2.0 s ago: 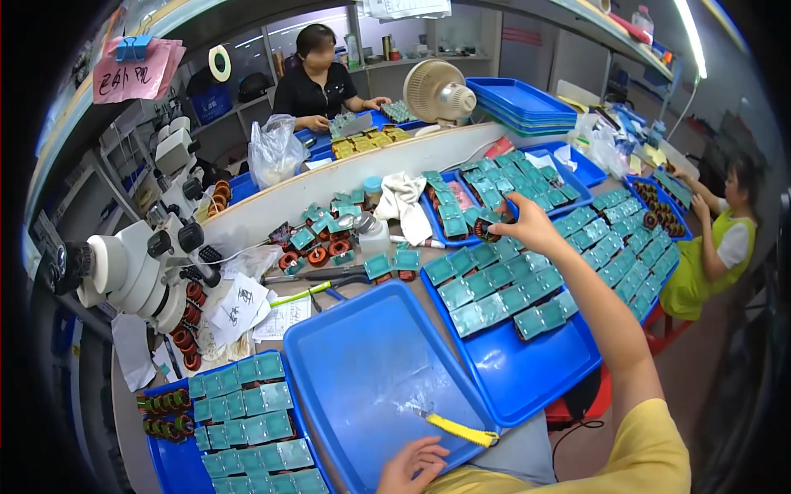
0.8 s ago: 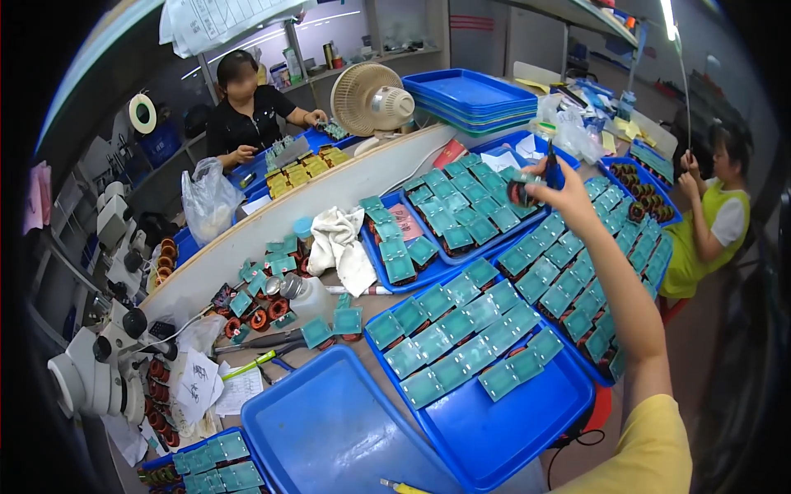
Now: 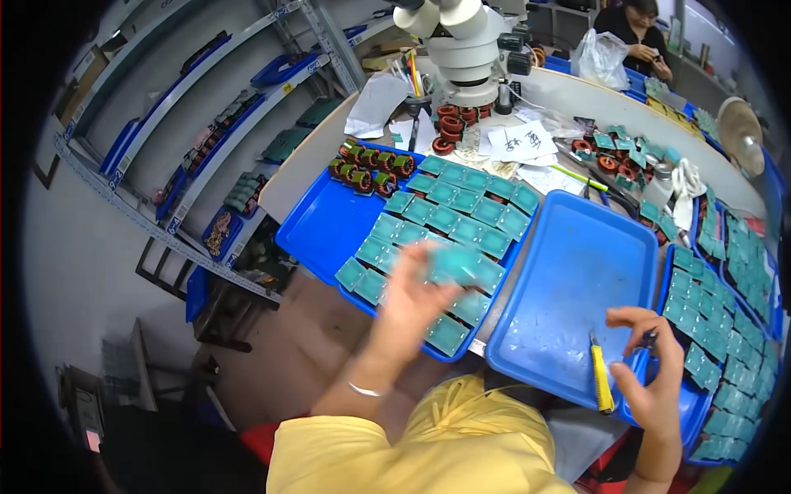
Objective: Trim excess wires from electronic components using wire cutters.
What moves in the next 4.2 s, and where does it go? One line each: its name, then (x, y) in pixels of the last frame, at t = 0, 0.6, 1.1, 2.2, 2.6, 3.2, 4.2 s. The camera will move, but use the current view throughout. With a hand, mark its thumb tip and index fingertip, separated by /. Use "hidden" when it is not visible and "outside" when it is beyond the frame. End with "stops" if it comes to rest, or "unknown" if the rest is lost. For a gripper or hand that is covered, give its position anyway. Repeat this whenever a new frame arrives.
blue-handled wire cutters: (644, 352) (663, 380) (669, 396) (664, 397) (650, 394) (598, 359) (650, 392)
green-taped coil on teal board: (455, 264) (369, 198) (356, 205) (324, 158) (367, 159) stops
copper coil on teal board: (447, 335) (447, 335) (447, 335) (447, 335) (447, 335) (446, 334) (589, 393)
left hand: (459, 289)/(440, 244) (379, 196)/(362, 187) (332, 160)/(322, 156) (331, 161)/(318, 161) (384, 160)/(373, 144) (436, 350)/(458, 321) (580, 391)/(597, 386)
right hand: (617, 371)/(632, 350) (644, 388)/(653, 376) (653, 398)/(658, 391) (652, 397)/(656, 387) (635, 396)/(640, 386) (594, 380)/(611, 362) (617, 404)/(628, 384)

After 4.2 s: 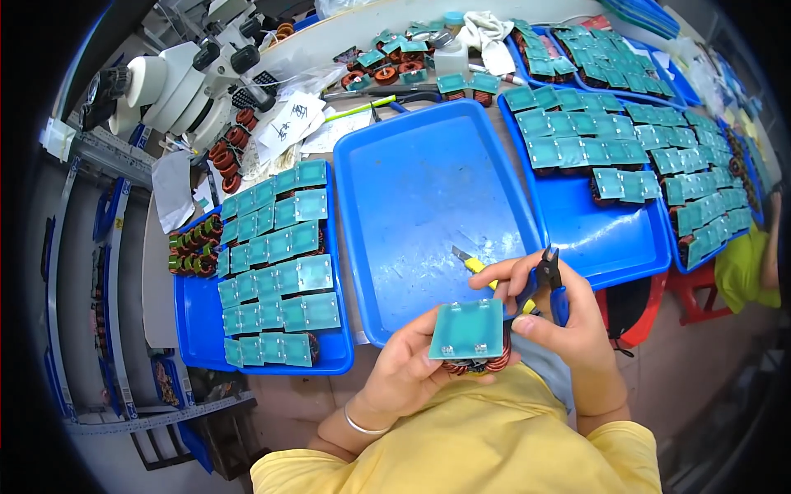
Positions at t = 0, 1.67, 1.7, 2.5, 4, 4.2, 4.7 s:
blue-handled wire cutters: (552, 279) (553, 319) (555, 319) (588, 342) (536, 352) (534, 353) (540, 344)
copper coil on teal board: (468, 333) (462, 333) (462, 333) (472, 347) (477, 380) (481, 383) (495, 371)
left hand: (437, 352)/(485, 310) (459, 385)/(446, 304) (459, 385)/(447, 305) (430, 367)/(464, 313) (498, 407)/(489, 336) (499, 408)/(495, 337) (504, 397)/(507, 330)
right hand: (513, 325)/(516, 289) (472, 361)/(514, 303) (473, 363)/(515, 305) (495, 368)/(535, 322) (513, 380)/(552, 326) (514, 381)/(553, 327) (518, 364)/(552, 332)

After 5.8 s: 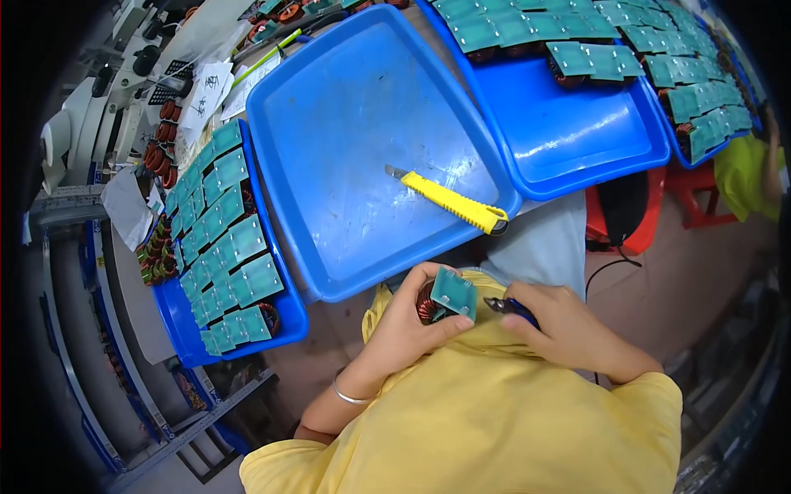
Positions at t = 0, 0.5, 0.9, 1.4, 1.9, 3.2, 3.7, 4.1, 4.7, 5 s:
blue-handled wire cutters: (510, 309) (505, 347) (507, 349) (506, 327) (504, 321) (511, 315) (509, 336) (557, 91) (575, 86) (440, 234)
copper coil on teal board: (449, 296) (446, 322) (449, 328) (457, 307) (456, 314) (473, 314) (479, 332) (544, 80) (529, 61) (533, 62)
copper coil on teal board: (256, 324) (256, 324) (256, 324) (256, 324) (256, 324) (256, 324) (256, 324) (256, 324) (263, 324) (272, 331)
left hand: (472, 323)/(456, 277) (478, 363)/(446, 283) (478, 369)/(443, 288) (482, 334)/(455, 280) (475, 347)/(450, 277) (483, 337)/(473, 292) (492, 347)/(496, 286) (373, 374)/(376, 305) (279, 338)/(244, 314) (296, 354)/(250, 312)
right hand: (503, 323)/(513, 310) (497, 373)/(520, 328) (498, 375)/(527, 330) (498, 342)/(513, 333) (494, 353)/(506, 313) (506, 325)/(514, 318) (506, 366)/(474, 306) (568, 111)/(544, 61) (568, 109)/(553, 59) (429, 258)/(410, 230)

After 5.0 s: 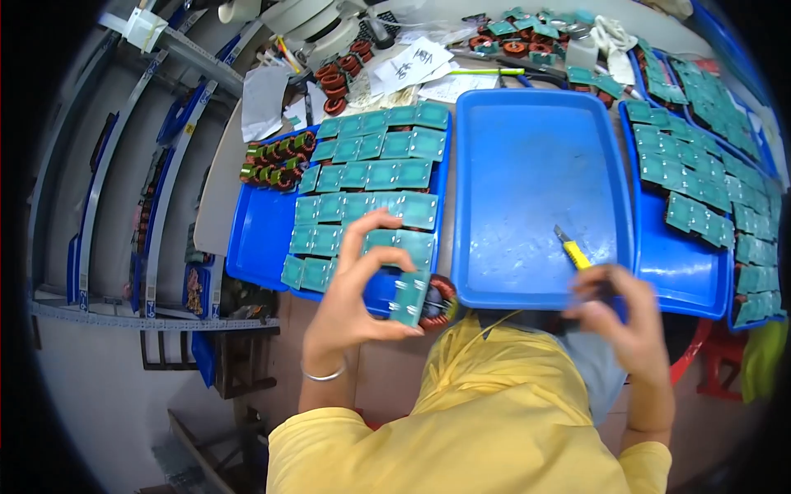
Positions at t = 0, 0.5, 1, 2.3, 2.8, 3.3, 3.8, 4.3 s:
blue-handled wire cutters: (598, 296) (642, 302) (647, 333) (607, 363) (588, 379) (572, 349) (587, 384) (587, 392)
copper coil on teal board: (417, 300) (592, 296) (572, 273) (578, 328) (564, 348) (545, 338) (574, 352) (577, 359)
left hand: (424, 331)/(405, 273) (572, 343)/(579, 268) (576, 301)/(565, 246) (578, 376)/(593, 291) (565, 372)/(571, 326) (551, 341)/(544, 328) (570, 387)/(583, 329) (569, 398)/(586, 334)
right hand: (583, 308)/(577, 284) (608, 338)/(600, 286) (620, 343)/(624, 307) (595, 377)/(624, 345) (581, 389)/(591, 381) (574, 353)/(576, 372) (574, 401)/(598, 375) (574, 405)/(606, 384)

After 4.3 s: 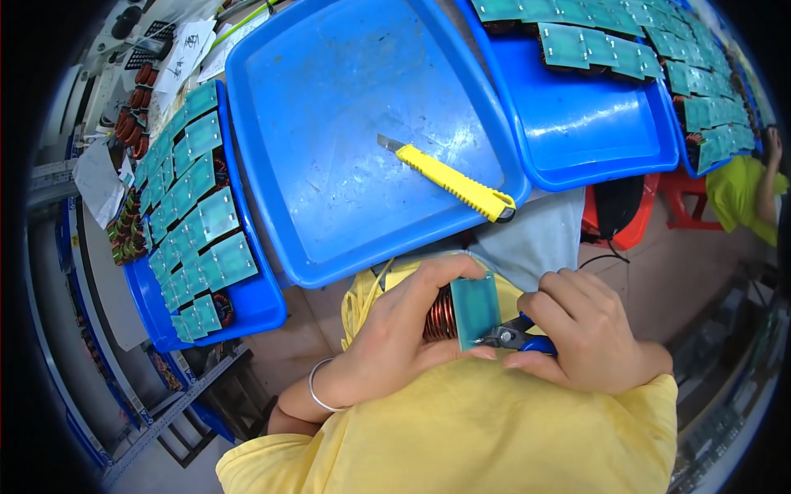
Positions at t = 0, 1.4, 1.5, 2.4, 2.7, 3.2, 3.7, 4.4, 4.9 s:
blue-handled wire cutters: (514, 337) (528, 303) (527, 304) (529, 321) (530, 320) (513, 295) (550, 285) (562, 59) (564, 64)
copper coil on teal board: (470, 312) (467, 329) (467, 331) (471, 354) (472, 354) (469, 315) (464, 310) (530, 54) (519, 37)
left hand: (489, 356)/(474, 269) (482, 380)/(475, 287) (482, 385)/(475, 290) (479, 405)/(483, 307) (478, 403)/(482, 304) (485, 357)/(477, 286) (468, 331)/(484, 291) (310, 390)/(297, 317) (261, 278)/(224, 247)
right hand: (502, 359)/(538, 319) (519, 330)/(547, 289) (517, 330)/(548, 289) (513, 344)/(552, 298) (515, 344)/(550, 297) (503, 322)/(528, 286) (520, 306)/(538, 282) (555, 84)/(550, 30) (558, 82)/(564, 44)

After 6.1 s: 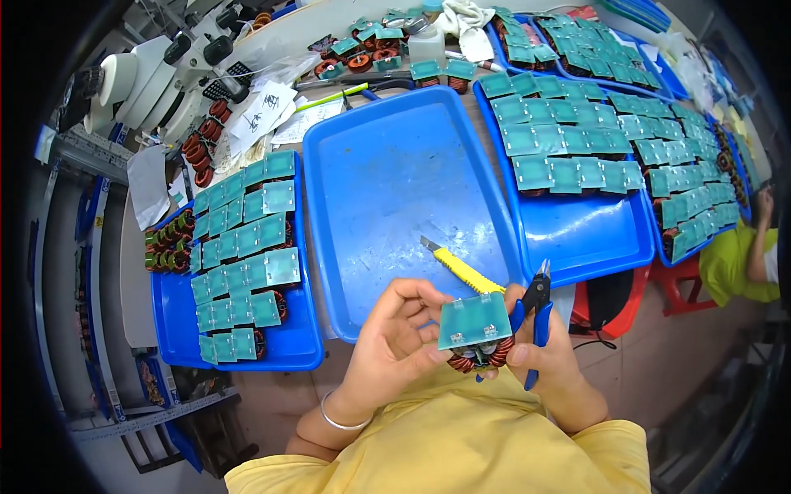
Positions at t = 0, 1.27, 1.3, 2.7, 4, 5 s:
blue-handled wire cutters: (536, 304) (529, 298) (528, 298) (524, 298) (537, 301) (527, 290)
copper coil on teal board: (475, 325) (473, 320) (473, 320) (466, 324) (463, 321) (422, 294)
left hand: (452, 353)/(434, 294) (451, 347)/(432, 320) (451, 347)/(431, 320) (468, 359)/(478, 283) (443, 336)/(469, 292) (382, 273)/(434, 246)
right hand: (505, 365)/(500, 318) (509, 341)/(495, 309) (508, 341)/(495, 308) (498, 344)/(487, 304) (484, 330)/(495, 281) (525, 308)/(509, 263)

